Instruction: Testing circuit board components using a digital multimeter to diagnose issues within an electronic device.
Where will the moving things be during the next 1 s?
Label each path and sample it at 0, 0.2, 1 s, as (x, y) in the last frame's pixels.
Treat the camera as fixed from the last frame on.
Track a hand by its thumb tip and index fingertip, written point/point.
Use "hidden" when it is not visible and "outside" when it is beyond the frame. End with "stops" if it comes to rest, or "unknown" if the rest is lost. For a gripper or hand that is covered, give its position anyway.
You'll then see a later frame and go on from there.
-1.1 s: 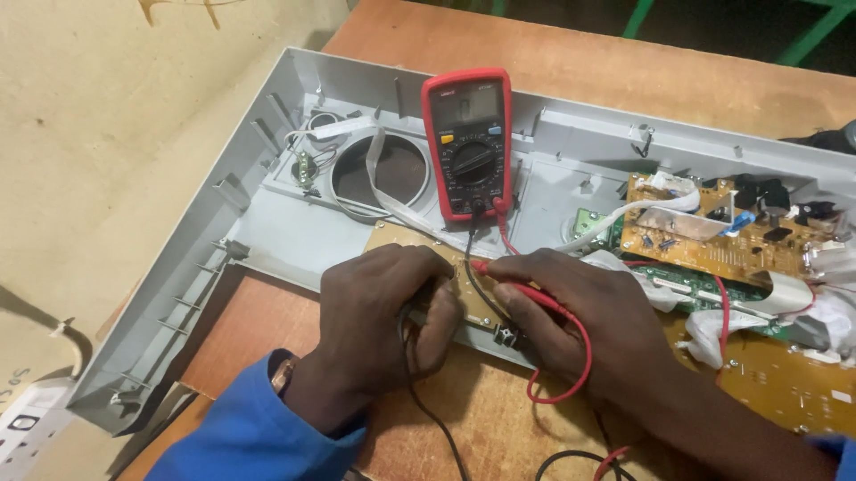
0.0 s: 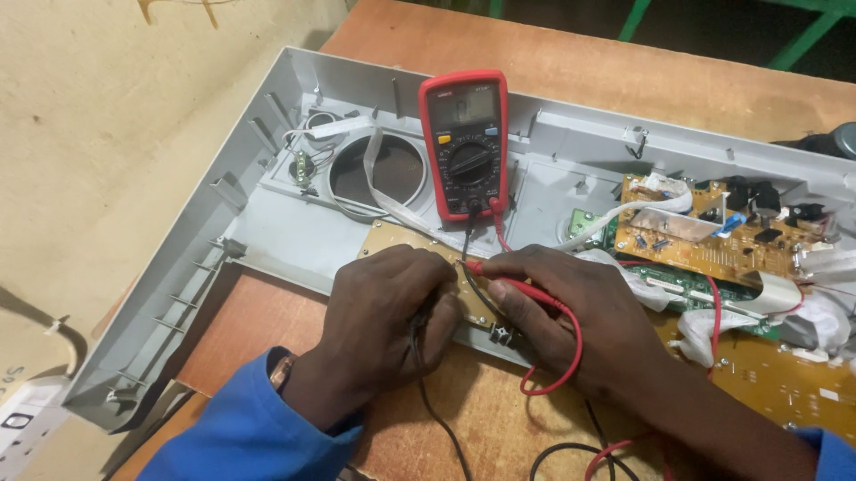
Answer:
black multimeter test probe: (424, 311) (424, 312) (448, 304)
left hand: (448, 296)/(440, 298) (450, 296)/(439, 300) (457, 301)/(458, 294)

